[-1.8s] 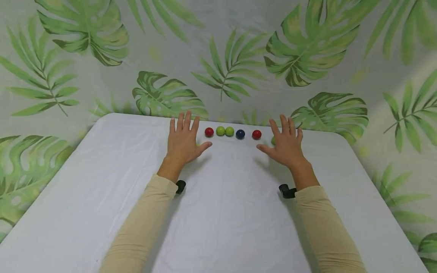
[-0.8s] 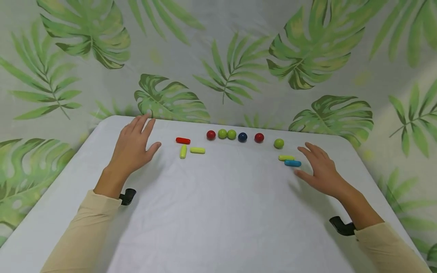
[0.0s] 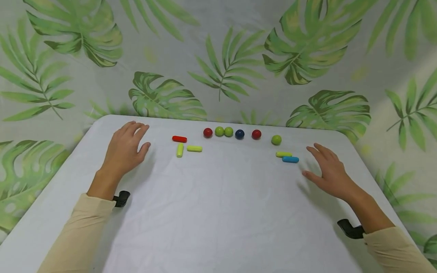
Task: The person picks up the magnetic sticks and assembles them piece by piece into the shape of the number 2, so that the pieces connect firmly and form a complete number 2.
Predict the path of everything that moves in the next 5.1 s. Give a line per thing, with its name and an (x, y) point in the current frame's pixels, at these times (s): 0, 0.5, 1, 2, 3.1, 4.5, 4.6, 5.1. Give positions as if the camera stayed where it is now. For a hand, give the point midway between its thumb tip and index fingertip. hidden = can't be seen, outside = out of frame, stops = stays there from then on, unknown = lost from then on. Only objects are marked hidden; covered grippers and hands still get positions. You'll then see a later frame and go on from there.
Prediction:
yellow-green magnetic stick: (195, 149) (195, 149) (195, 149) (205, 154) (216, 159) stops
left hand: (151, 135) (173, 140) (192, 145) (208, 156) (222, 160) stops
right hand: (307, 160) (302, 159) (283, 163) (274, 166) (270, 161) (237, 128) (236, 127) (233, 127)

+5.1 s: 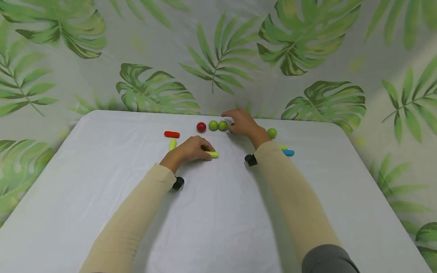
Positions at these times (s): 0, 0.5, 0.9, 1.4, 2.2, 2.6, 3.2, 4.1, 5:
green magnetic ball: (223, 126) (222, 126) (223, 126) (223, 115) (258, 129) (266, 142) (256, 148) (245, 146) (244, 147)
right hand: (227, 122) (225, 125) (224, 125) (224, 116) (257, 132) (266, 144) (257, 149) (247, 144) (246, 147)

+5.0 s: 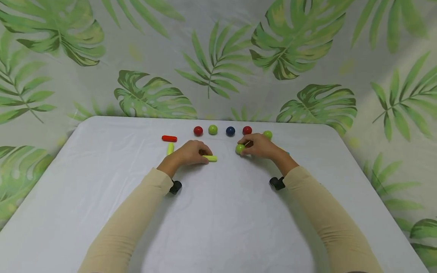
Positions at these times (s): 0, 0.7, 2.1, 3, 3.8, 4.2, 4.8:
yellow-green magnetic stick: (210, 158) (210, 157) (213, 151) (221, 151) (224, 150) stops
left hand: (213, 159) (214, 157) (217, 152) (225, 151) (228, 150) stops

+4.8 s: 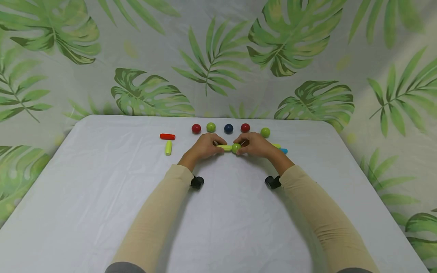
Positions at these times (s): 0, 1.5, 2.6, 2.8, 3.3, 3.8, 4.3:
left hand: (228, 148) (228, 148) (206, 125) (212, 126) (216, 129) stops

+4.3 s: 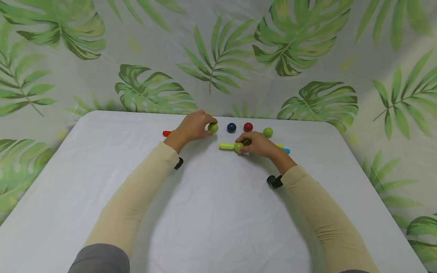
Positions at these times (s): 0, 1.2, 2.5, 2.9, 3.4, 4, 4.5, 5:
green magnetic ball: (213, 127) (194, 145) (195, 149) (205, 148) (207, 145) (210, 145) (213, 145) (214, 145)
left hand: (218, 129) (199, 146) (199, 150) (209, 148) (212, 145) (215, 145) stops

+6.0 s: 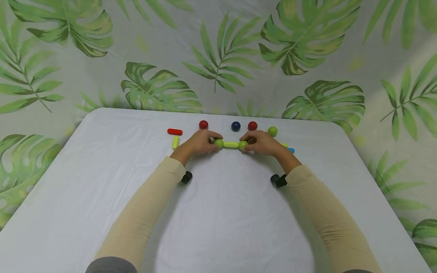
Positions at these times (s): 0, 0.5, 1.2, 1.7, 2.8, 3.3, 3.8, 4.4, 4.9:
yellow-green magnetic stick: (283, 145) (283, 145) (283, 145) (283, 145) (278, 145) (278, 145) (280, 139) (281, 148) (272, 154)
right hand: (244, 145) (244, 146) (265, 140) (291, 141) (278, 144) (276, 145) (279, 137) (279, 144) (270, 150)

